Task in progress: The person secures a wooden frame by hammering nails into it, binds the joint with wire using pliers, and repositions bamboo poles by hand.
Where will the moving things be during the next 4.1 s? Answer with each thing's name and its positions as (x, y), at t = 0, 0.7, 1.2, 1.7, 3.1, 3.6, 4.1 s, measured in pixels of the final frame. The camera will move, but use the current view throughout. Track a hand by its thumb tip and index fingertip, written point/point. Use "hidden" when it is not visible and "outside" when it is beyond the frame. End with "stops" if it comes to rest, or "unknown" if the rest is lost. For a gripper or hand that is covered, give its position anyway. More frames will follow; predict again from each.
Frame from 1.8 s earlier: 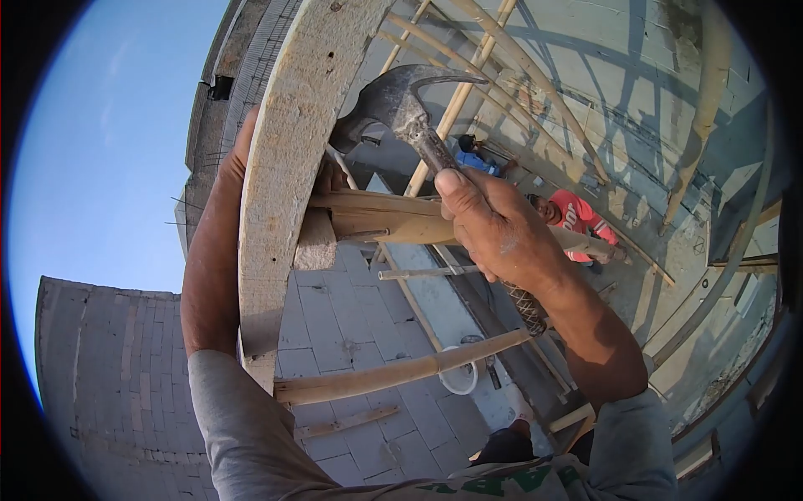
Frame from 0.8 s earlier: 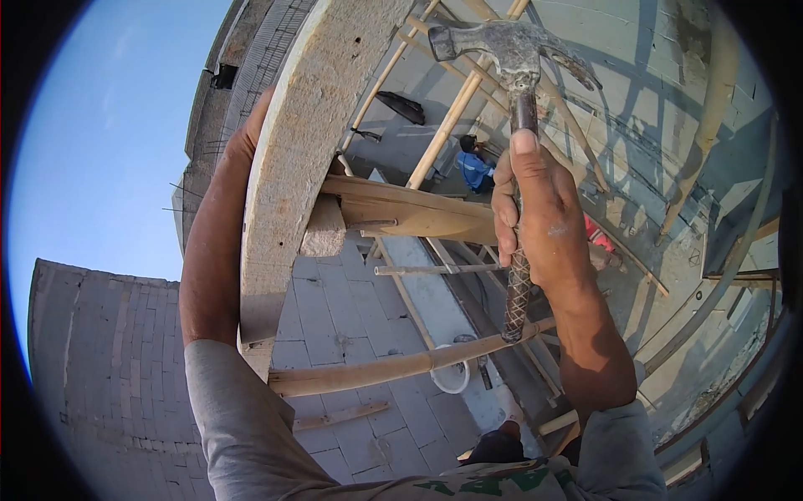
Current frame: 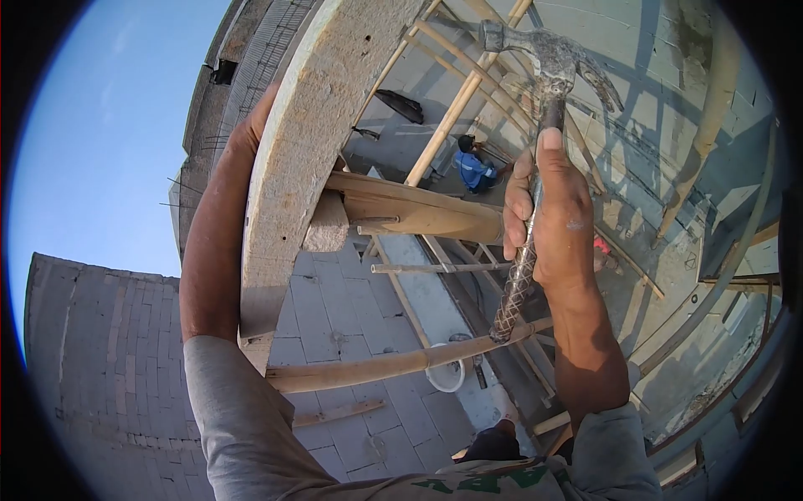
steel claw hammer: (551, 119) (533, 125) (594, 101) (520, 113) (592, 408) (590, 399) (587, 391)
left hand: (298, 112)/(333, 95) (303, 110)/(343, 79) (310, 105)/(337, 93) (316, 103)/(343, 80) (338, 42)/(346, 36) unknown
right hand: (537, 141)/(508, 193) (533, 146)/(508, 194) (570, 122)/(536, 168) (500, 146)/(489, 194) (573, 399)/(577, 407) unknown

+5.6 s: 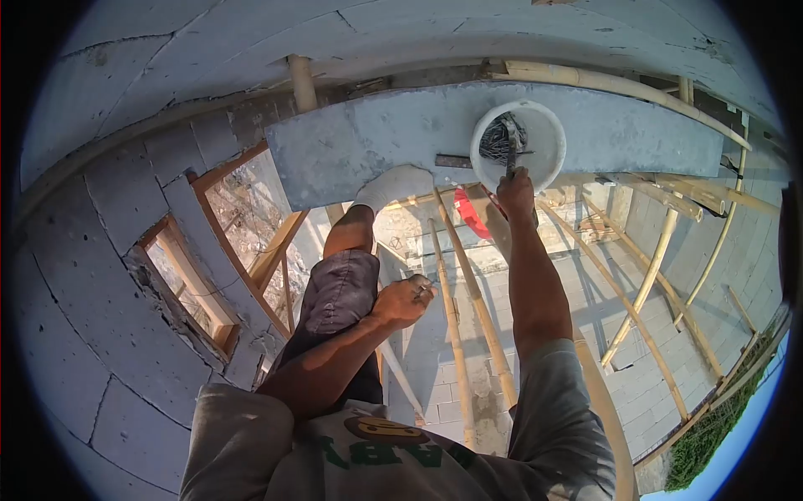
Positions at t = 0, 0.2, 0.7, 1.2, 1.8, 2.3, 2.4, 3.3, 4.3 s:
steel claw hammer: (512, 160) (497, 167) stops
thin binding wire: (423, 288) (431, 287) (463, 317) (234, 289) (238, 290) (305, 327) (372, 400) hidden (422, 497)
left hand: (433, 292)/(429, 287) (440, 292)/(435, 288) (467, 327)/(456, 315) (274, 276)/(268, 269) (249, 293)/(245, 293) (315, 334)/(301, 322) (378, 412)/(365, 394) (427, 475)/(430, 465) (442, 492)/(435, 483)
right hand: (503, 180)/(516, 176) (475, 207)/(480, 201) (477, 359)/(476, 357) (465, 378)/(464, 376) (452, 339)/(452, 337) (470, 395)/(476, 383) (481, 420)/(490, 403) (380, 405)/(383, 394) outside/(401, 500)

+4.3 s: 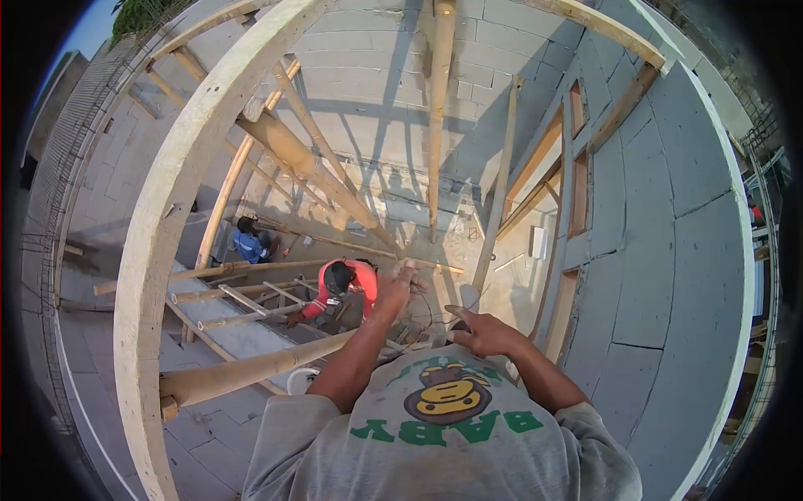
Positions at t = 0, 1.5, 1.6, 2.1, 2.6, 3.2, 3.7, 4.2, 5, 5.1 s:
thin binding wire: (424, 304) (384, 157) (373, 154) (381, 175) (349, 153) (337, 184) (330, 192) (329, 163) (314, 182) (313, 183)
left hand: (412, 264)/(420, 270) (230, 118)/(242, 110) (225, 117)/(241, 104) (209, 118)/(215, 113) (188, 123)/(195, 115) (201, 121)/(207, 118) (205, 145)/(203, 139) (216, 148)/(205, 143) (182, 133)/(188, 123) (180, 134)/(186, 124)
right hand: (456, 331)/(451, 312) (304, 121)/(295, 126) (306, 113)/(297, 118) (294, 101)/(288, 111) (294, 105)/(281, 111) (286, 118)/(273, 127) (282, 122)/(267, 131) (280, 107)/(267, 116) (269, 118)/(255, 128) (270, 119)/(256, 128)

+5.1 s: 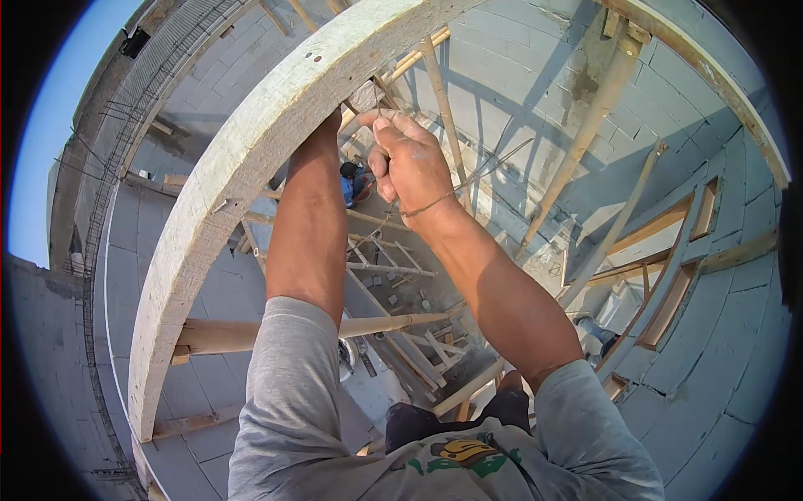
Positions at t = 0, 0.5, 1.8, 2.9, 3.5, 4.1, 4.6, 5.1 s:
thin binding wire: (414, 212) (457, 201) (421, 191) (397, 182) (305, 144) (328, 142) (352, 137) (350, 124)
left hand: (272, 90)/(285, 77) (275, 74)/(293, 66) (295, 116)/(296, 106) (308, 134)/(308, 121) (313, 134)/(316, 122) (333, 121)/(332, 110) (349, 114)/(356, 118) (346, 111)/(348, 122)
right hand: (383, 123)/(362, 127) (426, 143)/(406, 150) (400, 135)/(385, 141) (381, 144)/(367, 154) (337, 134)/(329, 145) (342, 153)/(345, 148) (343, 153)/(344, 153) (344, 120)/(368, 113)

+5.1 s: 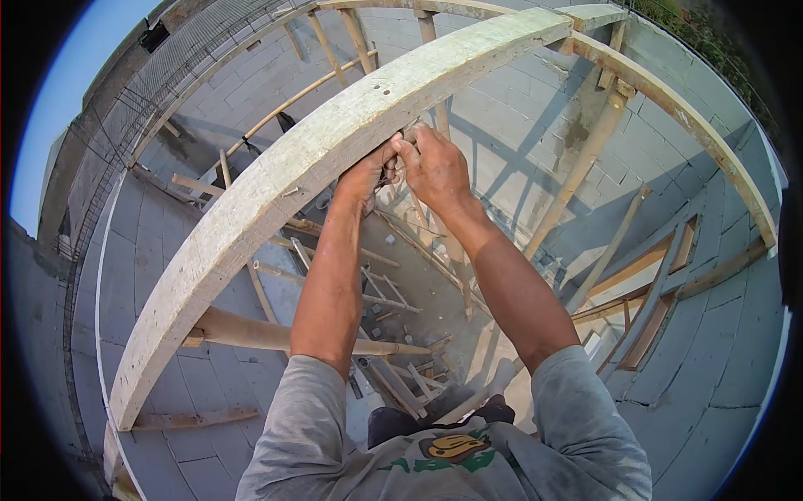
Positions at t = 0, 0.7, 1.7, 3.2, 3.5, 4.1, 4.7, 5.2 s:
long-handled metal pliers: hidden hidden hidden (487, 465) (505, 462) hidden hidden (448, 244)
left hand: (400, 137)/(397, 146) (401, 153)/(412, 161) (387, 144)/(404, 143) (386, 152)/(383, 171) (390, 152)/(393, 167) (391, 153)/(389, 167) (393, 155)/(388, 174) (392, 154)/(392, 164)
right hand: (400, 144)/(417, 141) (415, 134)/(408, 146) (516, 433)/(508, 441) (471, 470)/(481, 459) (506, 459)/(496, 457) (481, 457)/(487, 445) (496, 444)/(497, 443) (437, 267)/(440, 255)

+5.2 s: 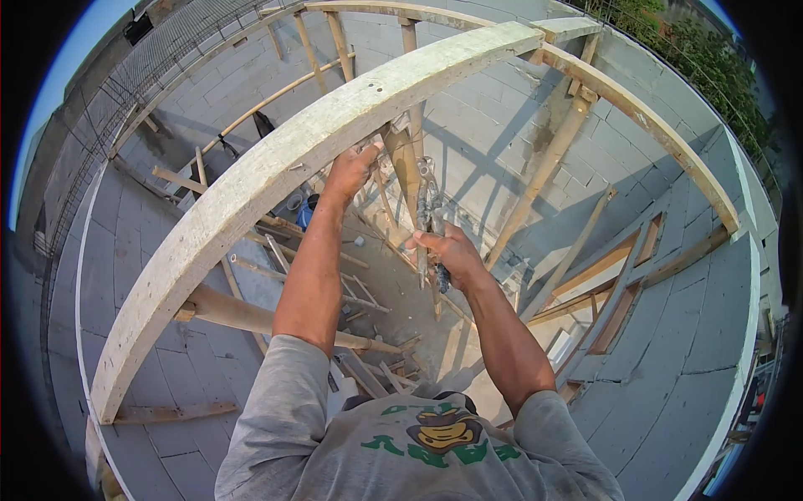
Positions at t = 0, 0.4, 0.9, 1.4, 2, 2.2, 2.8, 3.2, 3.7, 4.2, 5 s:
thin binding wire: (386, 135) (385, 133) (384, 131) (385, 131) (394, 123) stops
long-handled metal pliers: (427, 219) (410, 180) (410, 178) (414, 173) (400, 184) (397, 182) (378, 189) (378, 185) (374, 179) (356, 174) (365, 166)
left hand: (380, 142)/(379, 151) (380, 140)/(380, 153) (378, 141)/(375, 158) (375, 144)/(374, 160) (379, 143)/(385, 159) (386, 140)/(396, 160) (384, 148)/(402, 149) (386, 143)/(398, 153) (353, 122)/(331, 99) (365, 133)/(337, 101) (379, 185)/(360, 151)
right hand: (418, 238)/(419, 230) (410, 205)/(406, 185) (413, 201)/(411, 173) (431, 182)/(414, 170) (401, 181)/(383, 194) (406, 174)/(377, 192) (368, 210)/(365, 216) (356, 221)/(377, 214) (363, 210)/(347, 197) (327, 205)/(320, 197) (340, 184)/(325, 174)

